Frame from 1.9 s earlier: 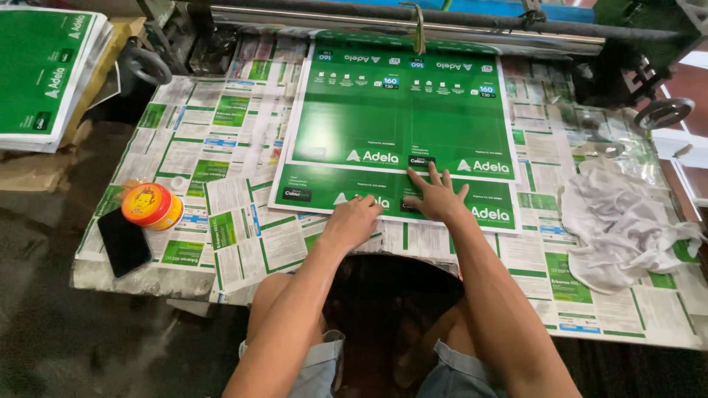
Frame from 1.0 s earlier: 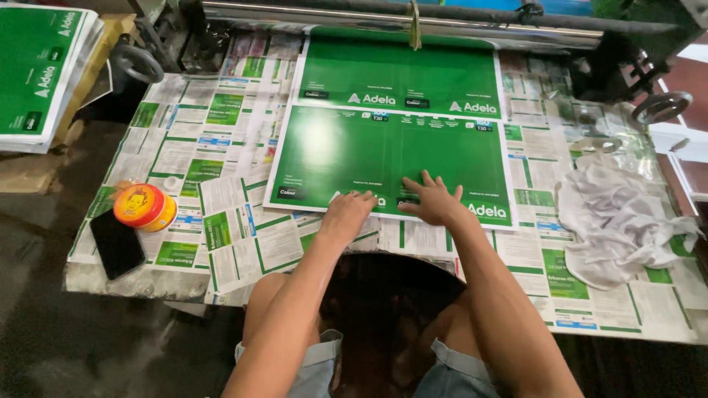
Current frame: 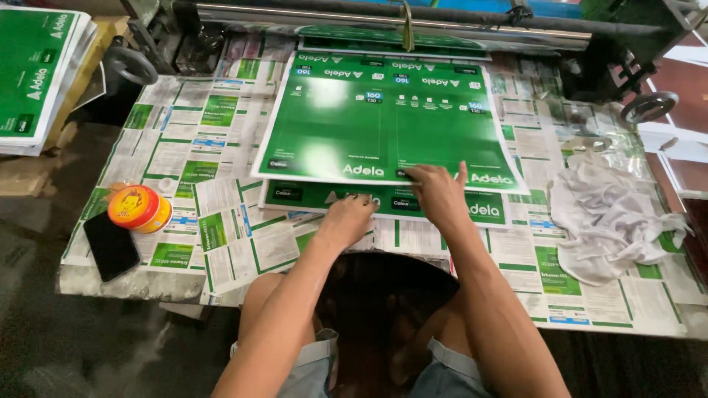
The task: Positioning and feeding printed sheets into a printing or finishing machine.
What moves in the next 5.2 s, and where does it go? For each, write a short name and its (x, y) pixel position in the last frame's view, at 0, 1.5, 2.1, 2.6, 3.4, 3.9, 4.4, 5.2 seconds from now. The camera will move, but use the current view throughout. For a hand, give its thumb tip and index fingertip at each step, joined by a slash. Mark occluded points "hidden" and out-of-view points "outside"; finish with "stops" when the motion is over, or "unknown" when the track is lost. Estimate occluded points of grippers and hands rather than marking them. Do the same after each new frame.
green Adela printed sheet: (387, 117) (379, 103) (380, 96) (384, 62) (384, 62) (384, 62) hidden hidden
green Adela printed sheet: (383, 201) (383, 201) (383, 201) (383, 201) (384, 147) (381, 132) (375, 112) (380, 118)
left hand: (369, 223)/(373, 209) (370, 224)/(372, 211) (370, 225)/(372, 211) (365, 220)/(370, 200) (364, 207)/(368, 204) (365, 201)/(367, 201) (387, 205)/(392, 190) (366, 216)/(377, 209)
right hand: (414, 188)/(405, 170) (390, 201)/(395, 170) (390, 194)/(396, 162) (390, 174)/(398, 151) (405, 217)/(397, 194) (403, 205)/(402, 195) (410, 175)/(401, 166) (393, 220)/(395, 186)

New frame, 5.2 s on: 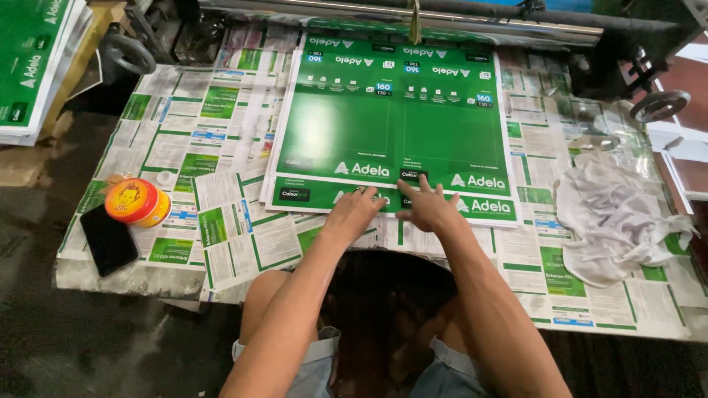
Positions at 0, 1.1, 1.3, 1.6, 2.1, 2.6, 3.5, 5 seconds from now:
green Adela printed sheet: (396, 113) (391, 82) (394, 57) (394, 57) (394, 57) (394, 57) hidden hidden
green Adela printed sheet: (392, 200) (392, 200) (392, 200) (391, 155) (395, 120) (398, 117) (401, 101) outside
green Adela printed sheet: hidden hidden hidden hidden (389, 193) (389, 193) (389, 193) (402, 155)
left hand: (369, 210)/(380, 204) (370, 208)/(382, 201) (369, 208)/(381, 202) (369, 207)/(378, 204) (384, 200)/(400, 186) (383, 210)/(391, 207) (382, 220)/(388, 208) (375, 203)/(379, 203)
right hand: (396, 215)/(398, 180) (391, 167)/(401, 142) (391, 170)/(403, 145) (393, 199)/(403, 171) (421, 169)/(411, 160) (410, 199)/(405, 178) (401, 196)/(405, 165) (413, 239)/(407, 189)

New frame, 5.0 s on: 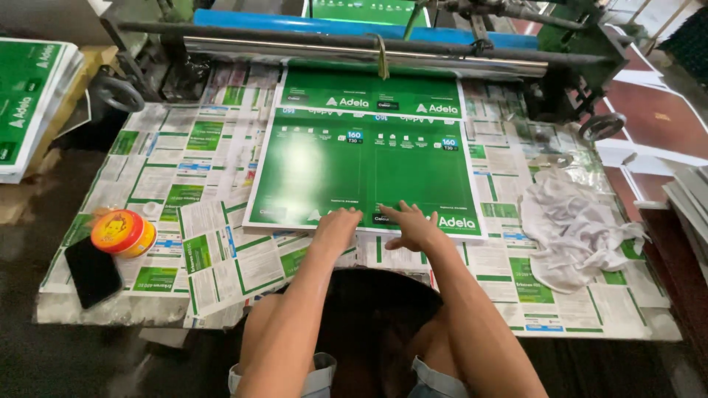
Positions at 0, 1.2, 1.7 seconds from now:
green Adela printed sheet: (366, 172) (364, 156) (363, 152)
right hand: (388, 252)/(380, 206) (396, 243)/(379, 206) (395, 236)/(381, 215)

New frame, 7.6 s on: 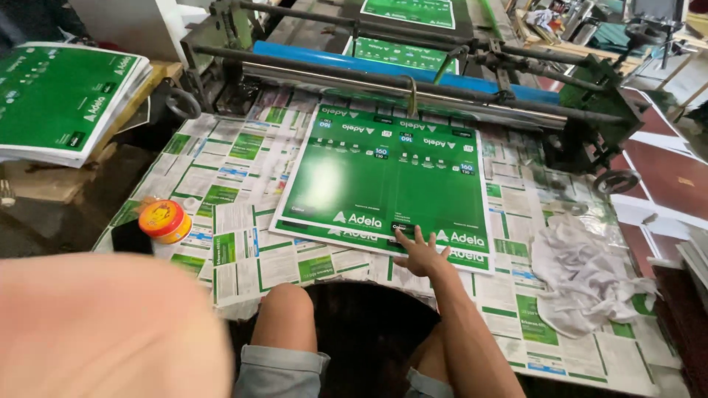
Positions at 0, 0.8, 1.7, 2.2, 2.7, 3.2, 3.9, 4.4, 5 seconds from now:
green Adela printed sheet: (389, 175) (386, 153) (381, 130) (381, 130) (381, 130) hidden hidden hidden hidden
green Adela printed sheet: (378, 241) (378, 241) (378, 241) (378, 197) (382, 181) (383, 169) (383, 160) (383, 155) (391, 61)
right hand: (394, 262)/(397, 232) (394, 242)/(396, 217) (395, 216)/(404, 196) (405, 261)/(401, 234) (410, 250)/(405, 228) (391, 248)/(396, 227) (388, 236)/(394, 216) (388, 230)/(394, 209) (386, 220)/(395, 199)

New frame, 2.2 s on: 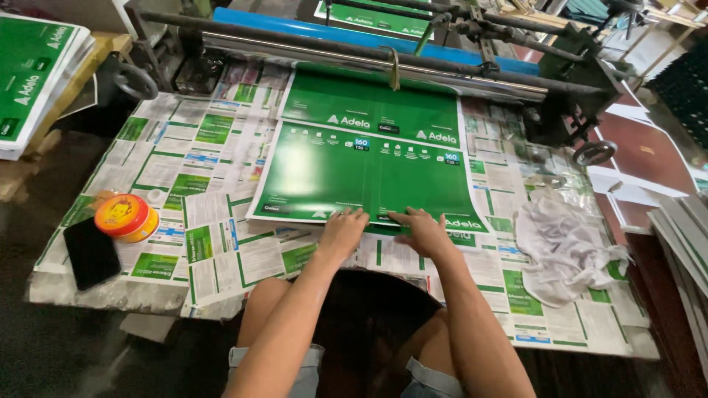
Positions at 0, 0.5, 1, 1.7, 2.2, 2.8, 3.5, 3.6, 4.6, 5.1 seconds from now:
green Adela printed sheet: (367, 177) (370, 158) (370, 145) (369, 136) (369, 129) (373, 22) stops
green Adela printed sheet: hidden (367, 219) (367, 219) (367, 219) (367, 219) (367, 219) (370, 169) (371, 166) (370, 153) (371, 160)
left hand: (360, 226)/(366, 220) (371, 246)/(370, 238) (370, 242)/(370, 237) (368, 237)/(370, 232) (366, 236)/(370, 232) (363, 231)/(367, 229) (365, 229)/(368, 226) (365, 228)/(368, 225) (370, 225)/(377, 216) (377, 244)/(374, 242)
right hand: (396, 241)/(390, 214) (400, 230)/(395, 207) (380, 229)/(384, 207) (377, 217)/(382, 195) (376, 210)/(382, 187) (374, 200)/(382, 177) (393, 238)/(389, 219) (394, 233)/(389, 220) (396, 220)/(392, 215) (396, 235)/(390, 214)

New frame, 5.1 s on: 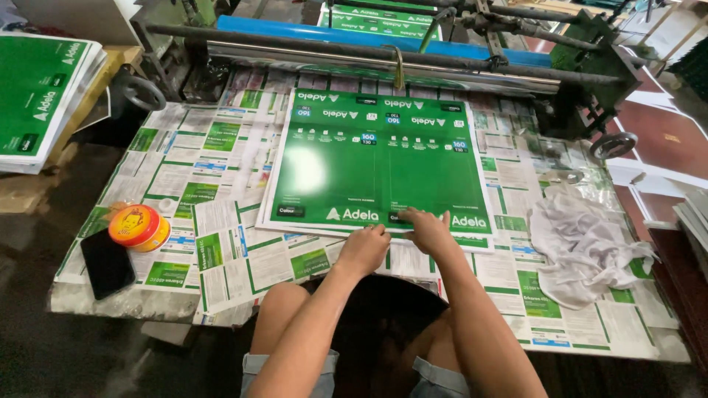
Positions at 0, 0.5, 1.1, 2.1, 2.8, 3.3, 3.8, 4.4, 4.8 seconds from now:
green Adela printed sheet: (378, 161) (379, 152) (377, 137) (380, 103) (380, 103) hidden hidden hidden hidden
green Adela printed sheet: (376, 233) (376, 233) (376, 233) (376, 233) (379, 154) (382, 151) (383, 143) stops
left hand: (386, 246)/(383, 244) (383, 246)/(382, 248) (385, 246)/(386, 240) (365, 232)/(367, 232) (378, 222)/(384, 212) (376, 250)/(375, 238) stops
right hand: (406, 236)/(400, 215) (393, 239)/(392, 214) (383, 221)/(387, 196) (381, 234)/(387, 201) (405, 210)/(395, 195) (394, 233)/(390, 207) (390, 240)/(388, 210) (390, 237)/(388, 206) (389, 235)/(388, 202)

